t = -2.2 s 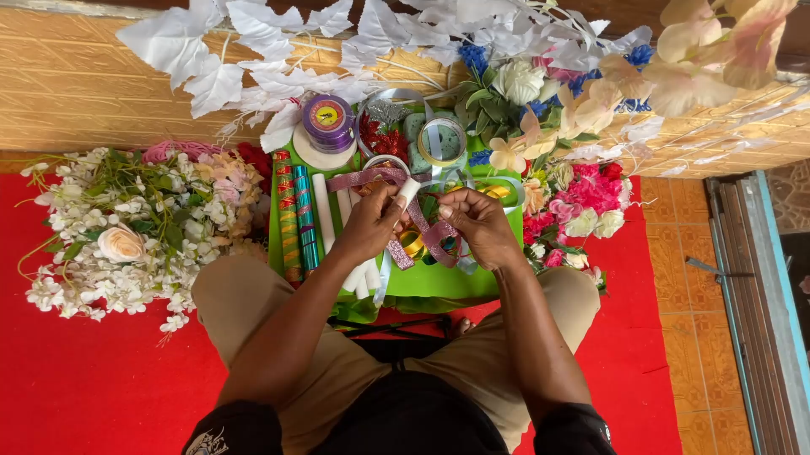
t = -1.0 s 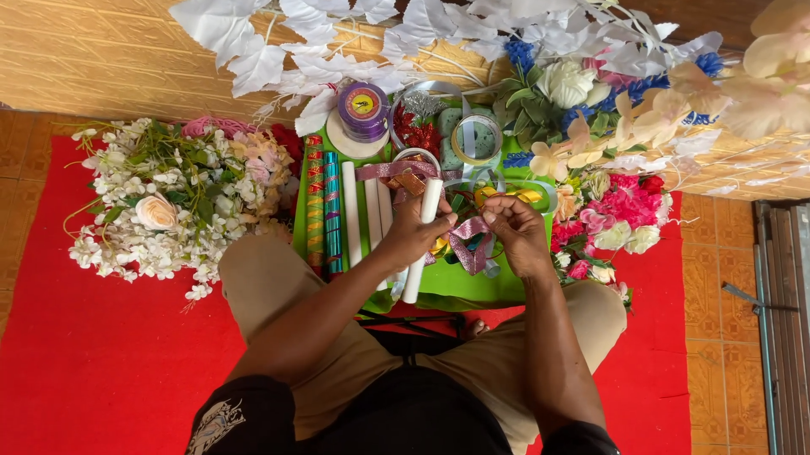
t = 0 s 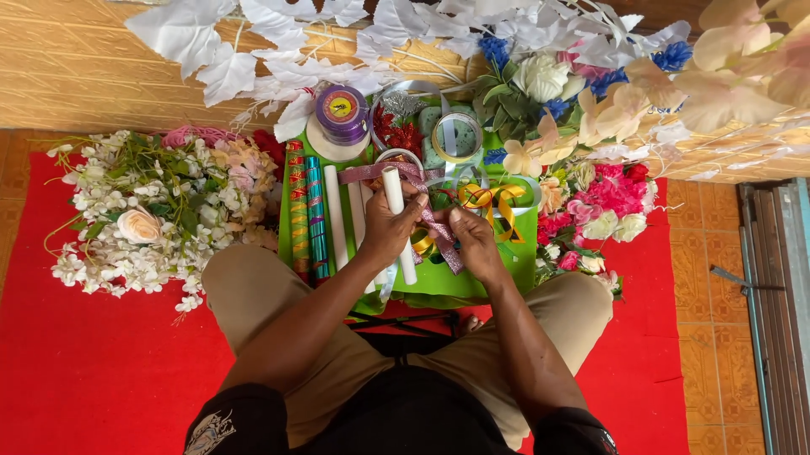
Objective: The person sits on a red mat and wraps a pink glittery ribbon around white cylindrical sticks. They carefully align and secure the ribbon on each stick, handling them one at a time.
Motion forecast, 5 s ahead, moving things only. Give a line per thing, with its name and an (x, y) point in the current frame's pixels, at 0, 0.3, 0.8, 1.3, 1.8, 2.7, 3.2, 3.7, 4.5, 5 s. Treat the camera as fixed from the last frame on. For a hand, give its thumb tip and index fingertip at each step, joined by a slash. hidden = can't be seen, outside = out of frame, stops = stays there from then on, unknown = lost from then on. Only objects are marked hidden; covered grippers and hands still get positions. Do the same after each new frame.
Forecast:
white cylindrical stick: (400, 226) (404, 229) (406, 239) (408, 244) (409, 243) (409, 247) (411, 251) (411, 259) (416, 251) (413, 246)
pink glittery ribbon: (439, 233) (430, 231) (456, 222) (449, 218) (448, 220) (447, 227) (451, 231) (458, 240) (462, 232) (455, 224)
left hand: (424, 199)/(415, 194) (426, 199)/(419, 197) (417, 197)/(423, 195) (435, 212)/(423, 194) (435, 213)/(429, 196) (439, 216)/(432, 207) (442, 220)/(428, 207) (452, 231)/(446, 219) (453, 233)/(454, 210) (447, 223)/(446, 203)
right hand: (453, 212)/(432, 217) (424, 238)/(430, 216) (469, 215)/(462, 213) (465, 211)/(461, 213) (465, 210)/(462, 214) (452, 221)/(456, 205) (452, 218)/(454, 204) (456, 230)/(448, 211) (461, 219)/(457, 204) (457, 222)/(459, 209)

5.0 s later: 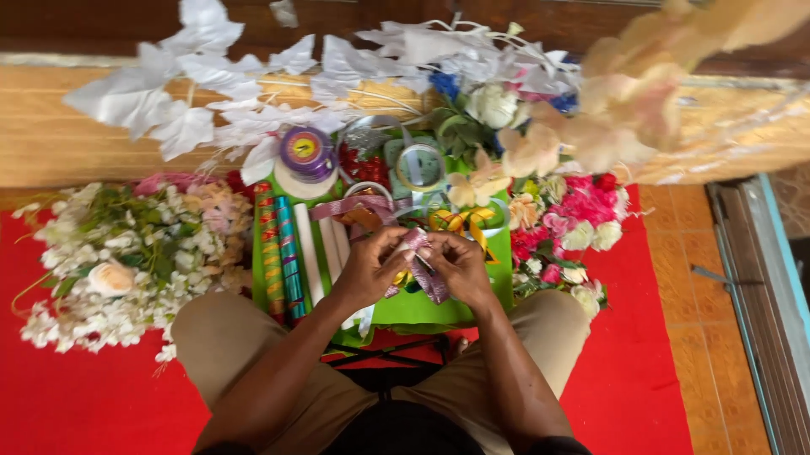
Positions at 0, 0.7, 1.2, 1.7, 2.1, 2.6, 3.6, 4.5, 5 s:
white cylindrical stick: (381, 282) (388, 283) (389, 279) (388, 282) (384, 281) (389, 283) (391, 281) (396, 259) (398, 264)
pink glittery ribbon: (420, 257) (417, 253) (412, 256) (411, 256) (407, 254) (411, 253) (395, 234) (381, 228) (380, 232)
left hand: (411, 257)/(410, 236) (402, 251)/(415, 243) (396, 248)/(409, 252) (393, 247)/(410, 259) (392, 244)/(407, 244) (401, 250)/(412, 248) (385, 229)/(395, 238) (375, 223)/(380, 247) (378, 221)/(382, 217)
right hand: (423, 253)/(424, 240) (418, 244)/(417, 239) (420, 247)/(417, 237) (422, 249)/(417, 242) (420, 247)/(415, 249) (410, 248)/(415, 250) (417, 243)/(423, 221) (393, 265)/(394, 224) (396, 264)/(393, 228)

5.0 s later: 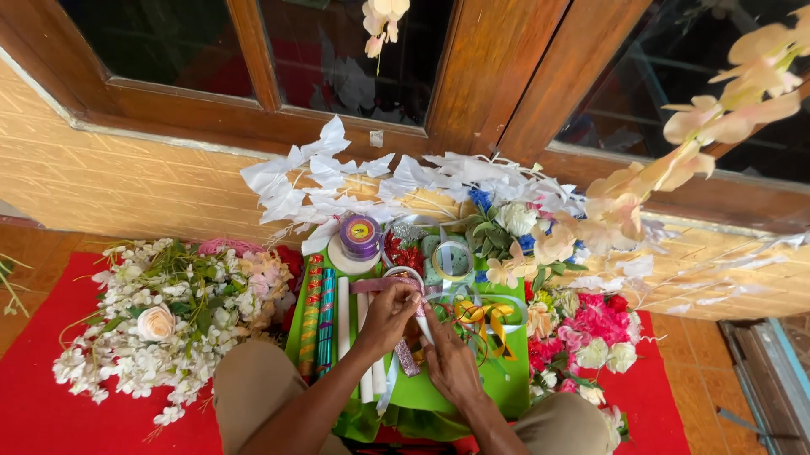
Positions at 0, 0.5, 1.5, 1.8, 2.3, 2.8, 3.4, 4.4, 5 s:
right hand: (426, 339)/(429, 305) (429, 340)/(432, 305) (425, 347)/(430, 310) (425, 346)/(435, 303) (425, 346)/(432, 305) (425, 348)/(440, 307) (427, 345)/(451, 301) (425, 345)/(439, 304) (423, 341)/(432, 306)

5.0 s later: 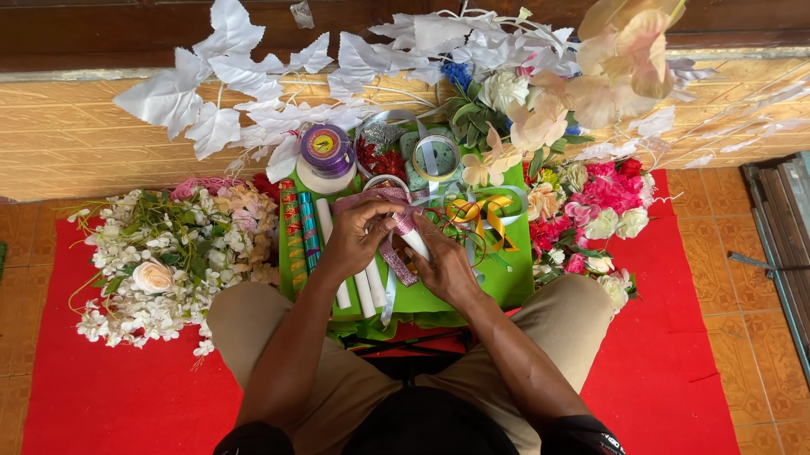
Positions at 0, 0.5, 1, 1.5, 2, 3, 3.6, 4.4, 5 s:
pink glittery ribbon: (402, 224) (404, 230) (405, 230) (403, 231) (402, 230) (402, 232) (402, 235) (409, 240) (413, 240)
left hand: (394, 220)/(405, 209) (400, 232)/(407, 217) (400, 231)/(407, 213) (403, 247)/(408, 214) (400, 247)/(407, 212) (395, 229)/(405, 219) (393, 232)/(403, 220) (400, 241)/(412, 230) (403, 240)/(410, 232)
right hand: (410, 251)/(414, 214) (408, 263)/(401, 230) (417, 263)/(417, 222) (417, 254)/(407, 224) (414, 253)/(408, 225) (411, 259)/(408, 234) (414, 254)/(407, 227) (419, 238)/(413, 238) (423, 239)/(432, 240)

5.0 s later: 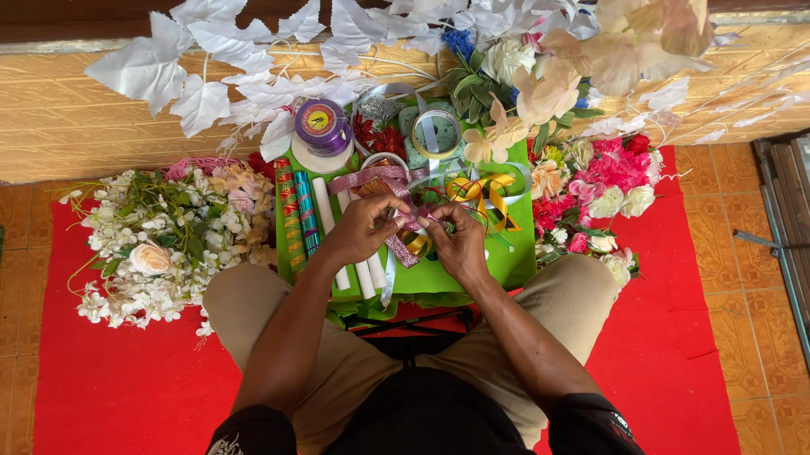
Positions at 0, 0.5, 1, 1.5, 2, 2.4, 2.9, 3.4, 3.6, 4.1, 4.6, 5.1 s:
white cylindrical stick: (428, 236) (428, 238) (429, 239) (429, 240) (429, 240) (430, 243) (438, 252) (439, 259) (442, 261) (443, 260) (445, 258) (437, 234)
right hand: (423, 218)/(432, 219) (425, 224)/(437, 203) (426, 225)/(436, 203) (428, 216)/(442, 194) (432, 215)/(445, 196) (426, 218)/(433, 197) (426, 218)/(426, 204) (423, 223)/(420, 214) (426, 226)/(416, 220) (417, 244)/(409, 221) (416, 244)/(407, 225) (422, 231)/(419, 207)

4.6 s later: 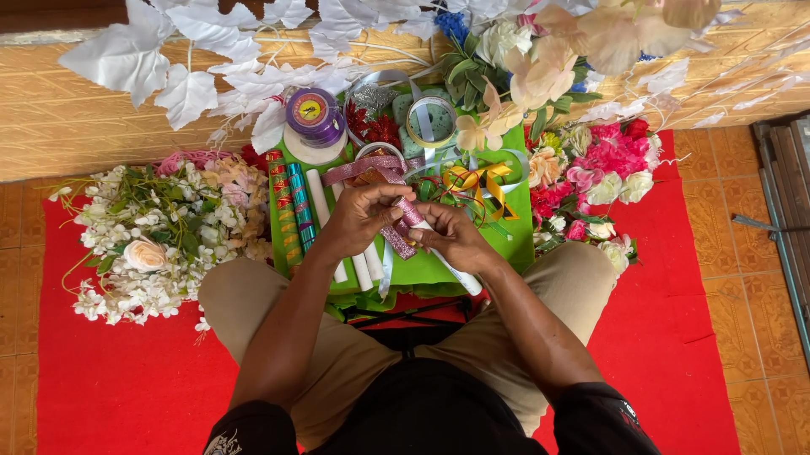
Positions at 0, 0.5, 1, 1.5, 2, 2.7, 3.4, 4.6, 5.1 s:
white cylindrical stick: (440, 249) (432, 225) (432, 228) (437, 247) (430, 230) (428, 229) (422, 223) stops
pink glittery ribbon: (411, 215) (413, 206) (409, 208) (408, 215) (409, 208) (402, 205) (398, 199) (398, 202) (397, 212)
left hand: (404, 211)/(412, 190) (407, 208)/(405, 189) (406, 208)/(406, 191) (400, 211)/(407, 196) (400, 204)/(398, 185) (390, 197)/(397, 180) (386, 194)/(393, 176) (383, 195)/(389, 182) (383, 203)/(396, 195)
right hand: (411, 236)/(402, 216) (417, 222)/(414, 197) (409, 225)/(408, 203) (410, 238)/(402, 222) (414, 228)/(409, 203) (411, 228)/(412, 206) (409, 221)/(407, 193) (411, 220)/(410, 199) (414, 226)/(403, 205)

